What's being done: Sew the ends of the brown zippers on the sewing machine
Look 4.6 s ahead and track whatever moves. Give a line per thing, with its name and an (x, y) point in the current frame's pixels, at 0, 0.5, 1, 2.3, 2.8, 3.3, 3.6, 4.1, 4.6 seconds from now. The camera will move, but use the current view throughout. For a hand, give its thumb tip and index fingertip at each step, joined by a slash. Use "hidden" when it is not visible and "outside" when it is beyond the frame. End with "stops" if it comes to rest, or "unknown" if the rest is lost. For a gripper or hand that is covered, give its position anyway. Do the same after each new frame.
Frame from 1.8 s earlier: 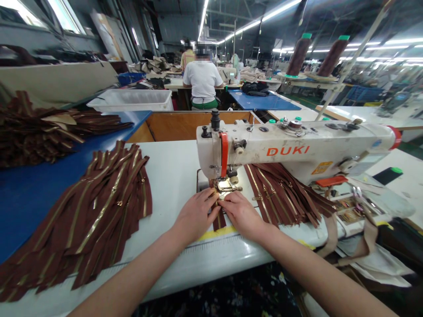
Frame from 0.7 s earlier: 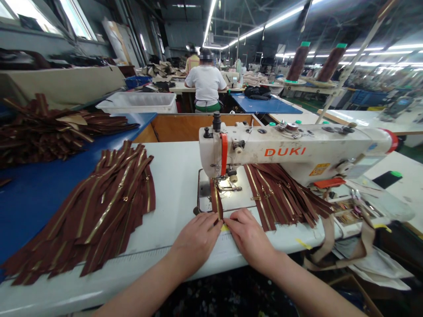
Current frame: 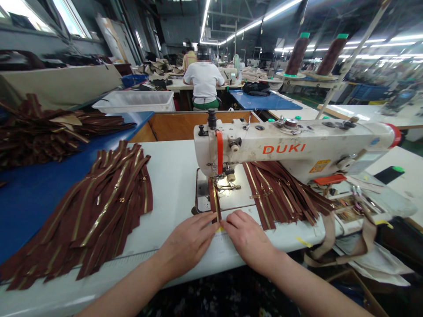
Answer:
brown zipper with gold teeth: (214, 201) (215, 200) (214, 200) (213, 185) (213, 185) (213, 182) (213, 182) (212, 181) (200, 196)
left hand: (212, 232)/(223, 225) (215, 232)/(224, 224) (216, 233)/(224, 225) (216, 207)/(220, 198) (214, 208)/(215, 198) (211, 196)/(214, 188) (212, 195)/(214, 187) (210, 195)/(213, 188) (194, 214)/(206, 206)
right hand: (226, 232)/(221, 227) (230, 225)/(222, 226) (220, 204)/(219, 207) (219, 197)/(219, 198) (219, 199)/(219, 200) (220, 195)/(219, 198) (220, 196)/(221, 200) (219, 197)/(219, 200) (214, 222)/(210, 225)

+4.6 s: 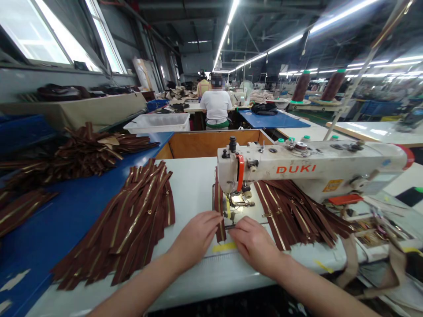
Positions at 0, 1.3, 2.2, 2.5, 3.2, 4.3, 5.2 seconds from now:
brown zipper with gold teeth: (219, 210) (184, 245) (161, 262) (162, 262) (161, 262) (218, 264) (220, 262)
left hand: (214, 227)/(224, 220) (151, 262)/(169, 241) (221, 229)/(229, 227) (224, 226)/(228, 227) (220, 227)/(228, 226) (227, 227)/(231, 232) (221, 235)/(232, 230)
right hand: (233, 236)/(228, 239) (222, 221)/(221, 225) (238, 217)/(230, 214) (233, 221)/(230, 223) (234, 217)/(234, 222) (232, 214)/(233, 218) (231, 212)/(230, 215)

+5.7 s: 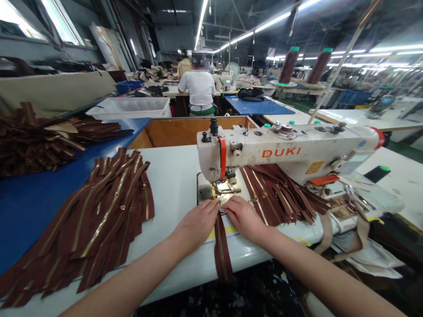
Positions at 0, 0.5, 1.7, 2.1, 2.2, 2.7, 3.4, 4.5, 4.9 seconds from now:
left hand: (213, 216)/(220, 209) (213, 215)/(218, 209) (216, 204)/(221, 201) (217, 207)/(220, 206) (216, 204)/(219, 204) (214, 202)/(219, 203) (214, 204)/(220, 201) (227, 255)/(235, 238) (227, 248)/(234, 237)
right hand: (225, 208)/(219, 210) (223, 220)/(221, 218) (222, 209)/(220, 208) (221, 209)/(220, 208) (222, 209)/(220, 208) (221, 209)/(220, 209) (221, 209)/(221, 210) (233, 230)/(227, 236) (231, 230)/(225, 235)

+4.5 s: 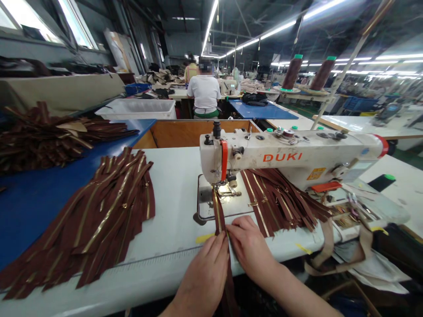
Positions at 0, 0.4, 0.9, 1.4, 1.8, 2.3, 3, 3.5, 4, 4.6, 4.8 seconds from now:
brown zipper with gold teeth: (226, 251) (227, 250) (227, 251) (223, 253) (223, 254) (223, 254) (223, 253) (223, 249) (220, 236) (217, 225) (217, 223)
left hand: (225, 258)/(234, 241) (225, 251)/(233, 240) (227, 252)/(233, 244) (217, 239)/(228, 230) (216, 232)/(226, 228) (216, 231)/(227, 228) (217, 233)/(225, 228) (218, 229)/(224, 224) (217, 213)/(221, 208) stops
right hand: (232, 233)/(225, 239) (230, 233)/(224, 238) (227, 236)/(222, 234) (227, 238)/(223, 236) (231, 236)/(226, 234) (228, 238)/(224, 238) (227, 238)/(224, 234) (226, 234)/(225, 232) (223, 213)/(222, 213) (222, 204)/(220, 204) (223, 204)/(221, 205)

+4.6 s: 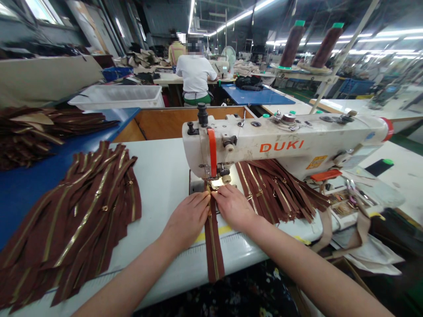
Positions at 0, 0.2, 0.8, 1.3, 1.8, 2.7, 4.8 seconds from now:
brown zipper with gold teeth: (211, 222) (212, 220) (195, 242) (51, 183) hidden hidden hidden
brown zipper with gold teeth: hidden hidden hidden hidden hidden (249, 183) (255, 252)
left hand: (210, 208)/(214, 200) (210, 210)/(214, 202) (198, 265)/(199, 234) (52, 178)/(78, 184) (79, 200)/(78, 189) (201, 255)/(207, 234) unknown
right hand: (216, 200)/(214, 199) (218, 200)/(215, 201) (207, 231)/(202, 231) (212, 227)/(199, 231) (220, 228)/(210, 230) (258, 198)/(250, 192) (251, 210)/(243, 221)

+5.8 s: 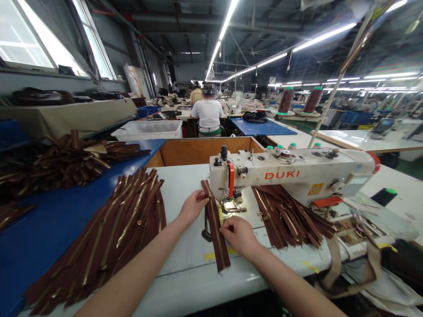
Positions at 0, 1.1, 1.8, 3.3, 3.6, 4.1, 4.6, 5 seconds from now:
brown zipper with gold teeth: (215, 225) (218, 222) (221, 217) (224, 217) (224, 217) (223, 217) (223, 218) (224, 221)
left hand: (215, 195)/(213, 194) (219, 230)/(221, 217) (221, 225)/(224, 214) (226, 226)/(227, 216) stops
right hand: (223, 233)/(222, 240) (225, 225)/(222, 229) (235, 210)/(230, 213) unknown

